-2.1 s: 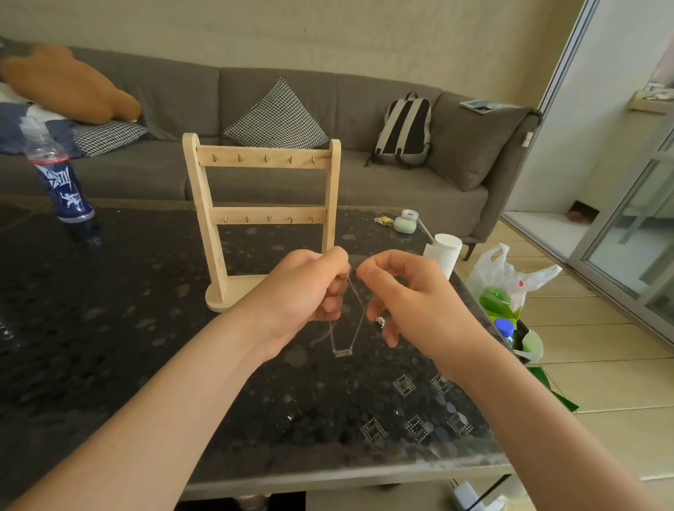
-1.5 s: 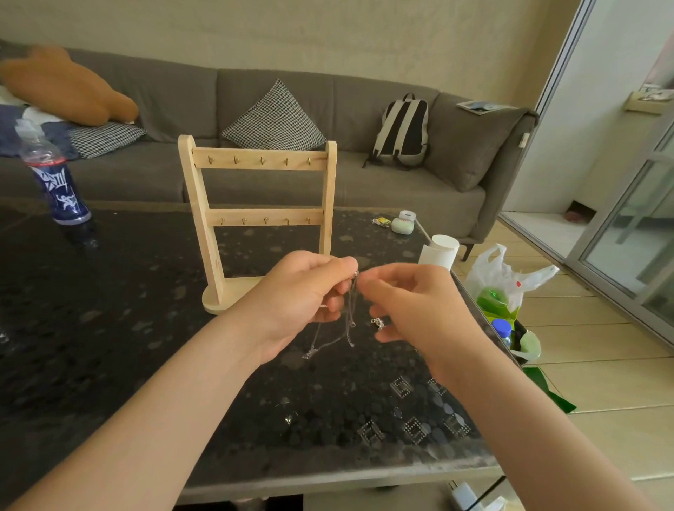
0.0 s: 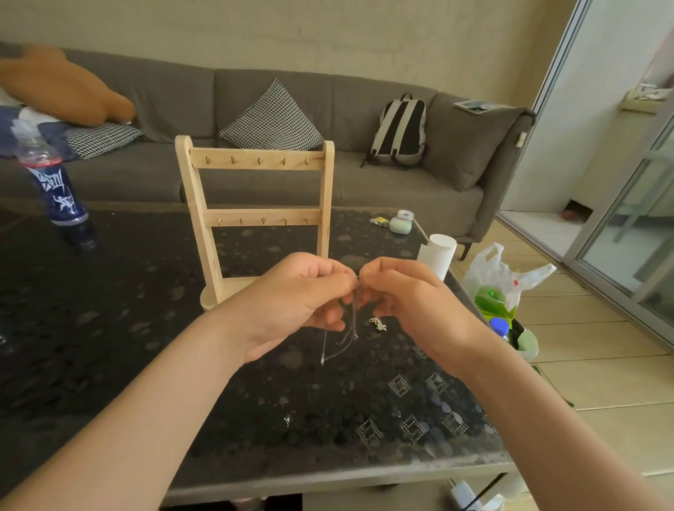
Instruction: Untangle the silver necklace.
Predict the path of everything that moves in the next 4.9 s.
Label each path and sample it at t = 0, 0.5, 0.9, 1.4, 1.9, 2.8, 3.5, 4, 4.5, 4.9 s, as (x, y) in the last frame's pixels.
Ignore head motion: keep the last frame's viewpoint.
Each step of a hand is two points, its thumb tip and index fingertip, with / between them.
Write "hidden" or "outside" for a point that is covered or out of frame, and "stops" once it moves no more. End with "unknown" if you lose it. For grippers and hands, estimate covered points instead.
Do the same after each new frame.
thin silver necklace with bar pendant: (342, 335) (343, 335) (344, 340) (350, 322) (352, 320) (344, 281) (349, 275) (351, 298) (340, 281) (347, 306)
left hand: (350, 279)/(354, 301) (348, 275)/(360, 285) (344, 263)/(351, 283) (346, 269)/(358, 279) (349, 269)/(359, 272) (329, 262)/(327, 273) (362, 291)/(366, 273) (339, 297)/(344, 295) (310, 267)/(320, 273) (299, 283)/(298, 273)
right hand: (365, 275)/(355, 294) (363, 266)/(354, 287) (356, 273)/(351, 289) (381, 283)/(362, 285) (360, 267)/(352, 269) (355, 293)/(362, 306) (354, 268)/(344, 283) (370, 279)/(362, 272) (352, 293)/(356, 292) (371, 294)/(369, 312)

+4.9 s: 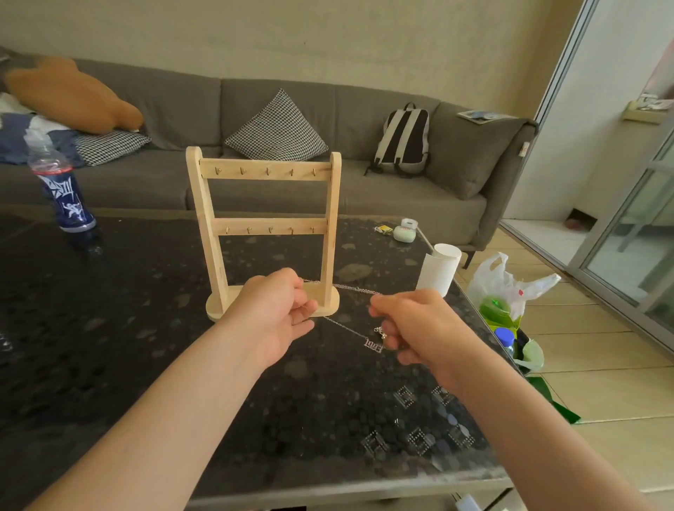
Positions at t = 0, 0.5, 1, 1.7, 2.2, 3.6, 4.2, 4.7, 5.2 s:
thin silver necklace with bar pendant: (353, 316) (351, 323) (341, 321) (349, 322) (327, 370) (330, 376) (331, 379) (343, 387) (332, 390)
left hand: (305, 293)/(304, 282) (315, 295)/(314, 291) (285, 290)/(289, 288) (288, 296)/(295, 292) (304, 294)/(305, 292) (362, 334)/(365, 344) (346, 315)/(359, 327) (337, 289)/(354, 284) (332, 289)/(344, 290)
right hand: (377, 304)/(375, 323) (364, 284)/(348, 284) (398, 289)/(400, 292) (409, 276)/(405, 268) (419, 288)/(403, 290) (394, 254)/(369, 247) (398, 243)/(365, 255) (350, 304)/(345, 337) (368, 283)/(343, 302)

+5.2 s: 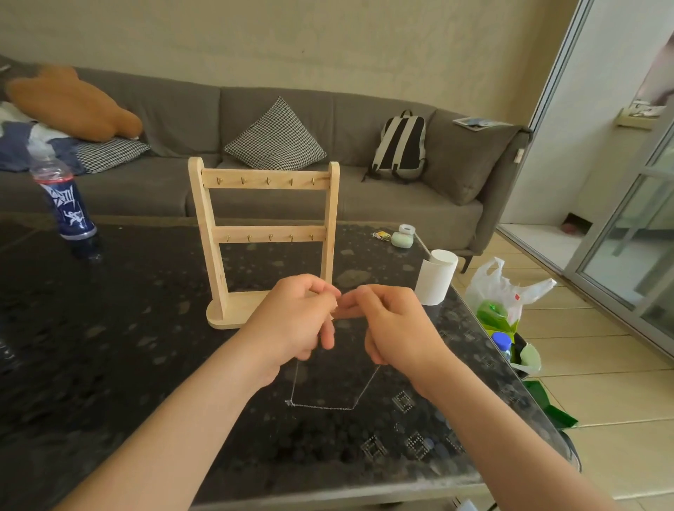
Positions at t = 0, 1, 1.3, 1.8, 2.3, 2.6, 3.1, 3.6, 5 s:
thin silver necklace with bar pendant: (332, 395) (336, 390) (335, 386) (342, 385) (325, 378) (329, 366) (335, 357) (334, 365) (336, 369)
left hand: (331, 295)/(342, 297) (344, 275)/(359, 282) (344, 272)/(356, 279) (367, 284)/(382, 289) (354, 281)/(361, 285) (336, 274)/(354, 270) (339, 278)/(350, 255) (342, 280)/(350, 256) (341, 283)/(348, 272)
right hand: (366, 290)/(342, 308) (377, 261)/(352, 250) (374, 262)/(346, 249) (370, 263)/(340, 248) (358, 273)/(352, 280) (376, 265)/(366, 267) (372, 275)/(366, 262) (360, 280)/(355, 271) (347, 301)/(358, 278)

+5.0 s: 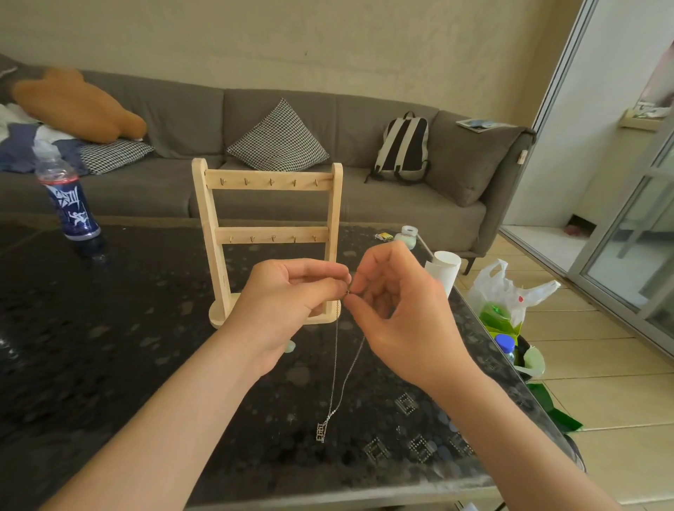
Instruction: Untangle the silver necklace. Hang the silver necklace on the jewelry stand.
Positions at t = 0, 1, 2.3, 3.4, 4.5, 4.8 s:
thin silver necklace with bar pendant: (339, 371) (342, 360) (344, 367) (275, 343) (292, 226) (296, 204)
left hand: (344, 284)/(351, 273) (347, 282)/(351, 258) (348, 289)/(358, 273) (282, 204)/(291, 204) (296, 201)/(291, 195) (297, 216)/(290, 212)
right hand: (350, 302)/(362, 280) (358, 291)/(396, 278) (361, 289)/(395, 285) (324, 193)/(316, 203) (318, 199)/(318, 197) (325, 226)/(324, 222)

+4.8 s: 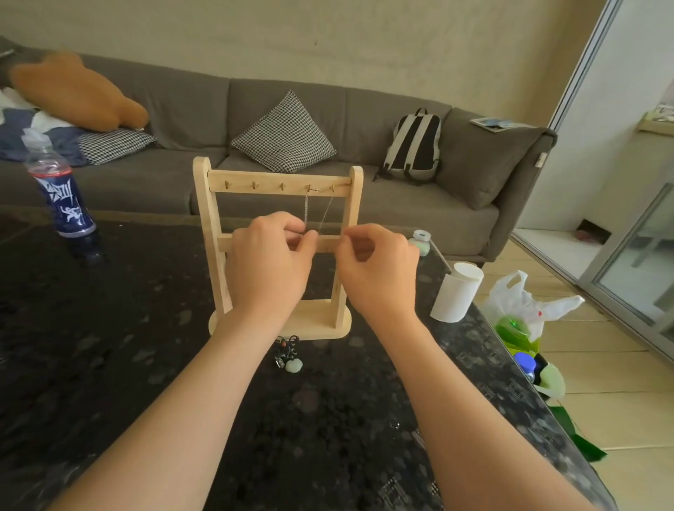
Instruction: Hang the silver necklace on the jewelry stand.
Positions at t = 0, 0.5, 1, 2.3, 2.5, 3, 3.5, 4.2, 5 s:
thin silver necklace with bar pendant: (317, 219) (327, 252) stops
tangled chunky silver chain: (405, 372) (405, 372) (398, 368) (352, 325) (358, 324) (351, 312) (348, 318) (358, 313) (341, 308)
left hand: (312, 225)/(304, 221) (337, 297)/(341, 296) (350, 353)/(358, 355) (332, 287)/(346, 303) (345, 292)/(353, 295) (336, 277)/(351, 290) (340, 294)/(349, 299) (342, 287)/(353, 305) (326, 269)/(341, 300)
right hand: (343, 238)/(341, 232) (413, 332)/(408, 333) (401, 362)/(398, 355) (351, 296)/(342, 304) (353, 294)/(346, 299) (355, 281)/(342, 302) (352, 292)/(345, 302) (363, 293)/(350, 313) (343, 299)/(336, 307)

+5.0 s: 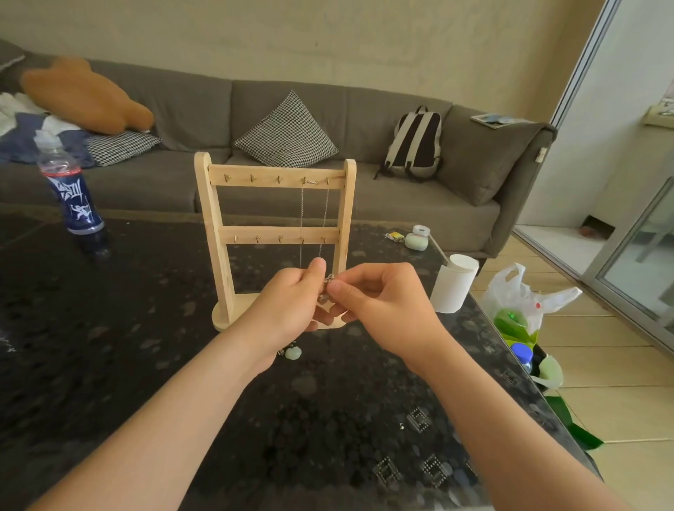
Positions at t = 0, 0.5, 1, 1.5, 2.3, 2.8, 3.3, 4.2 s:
tangled chunky silver chain: (329, 287) (348, 292) (342, 291) (348, 283) (341, 286) (343, 289) (337, 290) (354, 313)
left hand: (320, 256)/(335, 287) (346, 277)/(348, 266) (341, 272)/(346, 274) (331, 259)/(344, 275) (343, 286)/(336, 267) (341, 273)/(346, 280) (328, 265)/(331, 265) (353, 300)/(356, 296)
right hand: (335, 284)/(329, 292) (355, 274)/(342, 280) (348, 268)/(345, 274) (356, 258)/(343, 282) (348, 276)/(342, 283) (352, 271)/(347, 289) (352, 271)/(340, 293) (361, 254)/(352, 290)

